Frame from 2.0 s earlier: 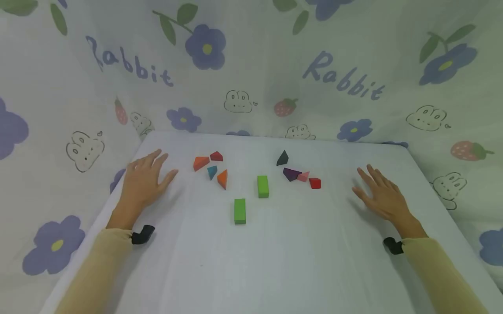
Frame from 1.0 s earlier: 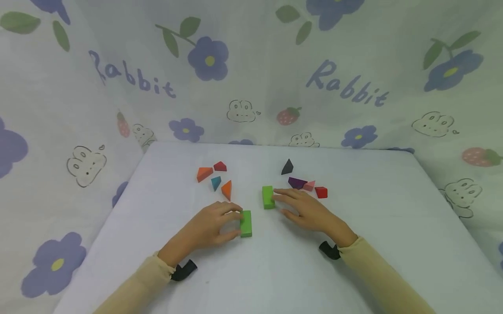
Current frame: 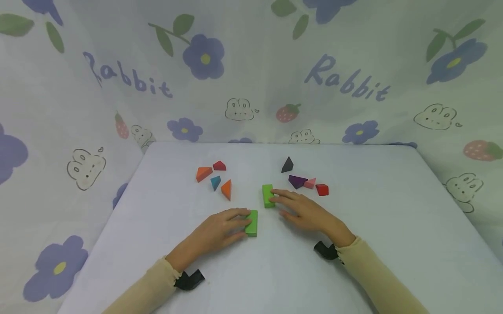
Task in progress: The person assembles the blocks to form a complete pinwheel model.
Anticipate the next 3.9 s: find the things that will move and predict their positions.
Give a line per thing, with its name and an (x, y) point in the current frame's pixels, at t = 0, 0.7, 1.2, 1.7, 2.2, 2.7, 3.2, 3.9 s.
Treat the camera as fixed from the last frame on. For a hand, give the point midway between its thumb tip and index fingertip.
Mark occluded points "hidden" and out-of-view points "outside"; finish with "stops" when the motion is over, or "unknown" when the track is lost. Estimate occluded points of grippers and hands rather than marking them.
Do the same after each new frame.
green rectangular block: (269, 196) (265, 194) (263, 194) (260, 195) stops
right hand: (270, 210) (267, 207) (265, 206) (263, 209) (263, 210) (263, 212) (262, 214) (258, 218)

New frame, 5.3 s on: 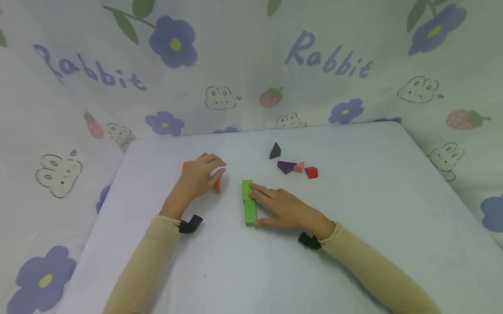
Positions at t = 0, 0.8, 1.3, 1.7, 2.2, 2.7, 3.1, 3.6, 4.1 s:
red triangular block: (312, 173) (312, 173) (312, 173) (312, 173) (313, 173) (310, 176) (306, 176) (302, 179) (303, 182)
left hand: (220, 170) (235, 216) (242, 219) stops
right hand: (247, 211) (248, 210) (292, 172) (307, 172) (307, 176) (304, 178) (299, 180) (291, 185) (304, 179)

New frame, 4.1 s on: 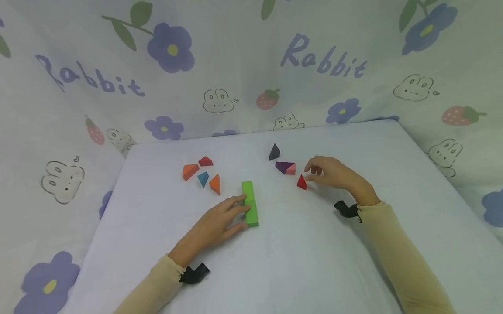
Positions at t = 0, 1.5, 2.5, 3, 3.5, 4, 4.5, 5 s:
red triangular block: (302, 182) (278, 180) (249, 175) (245, 176) stops
right hand: (303, 178) (279, 186) (250, 179) (247, 182) (244, 182) (244, 183) stops

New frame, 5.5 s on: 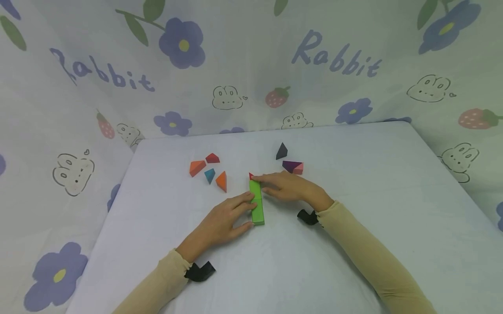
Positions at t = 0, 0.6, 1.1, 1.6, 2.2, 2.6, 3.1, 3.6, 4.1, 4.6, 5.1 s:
purple triangular block: (290, 166) (289, 167) (289, 168) (288, 166) (282, 166) (275, 167) (269, 167) (267, 167) (264, 168) (262, 169) (260, 170)
right hand: (252, 186) (271, 169) (287, 167) (288, 173) (284, 172) (279, 174) (273, 175) stops

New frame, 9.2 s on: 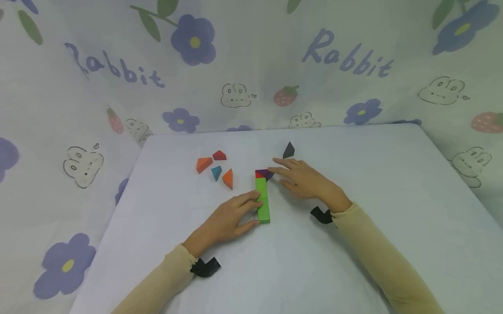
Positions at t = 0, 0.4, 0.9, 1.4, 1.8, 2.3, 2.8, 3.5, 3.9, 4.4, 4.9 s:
right hand: (270, 176) (289, 178) (293, 177) (296, 177) (295, 176) (295, 174) (299, 177) (298, 176) (302, 170) (300, 169) (294, 164)

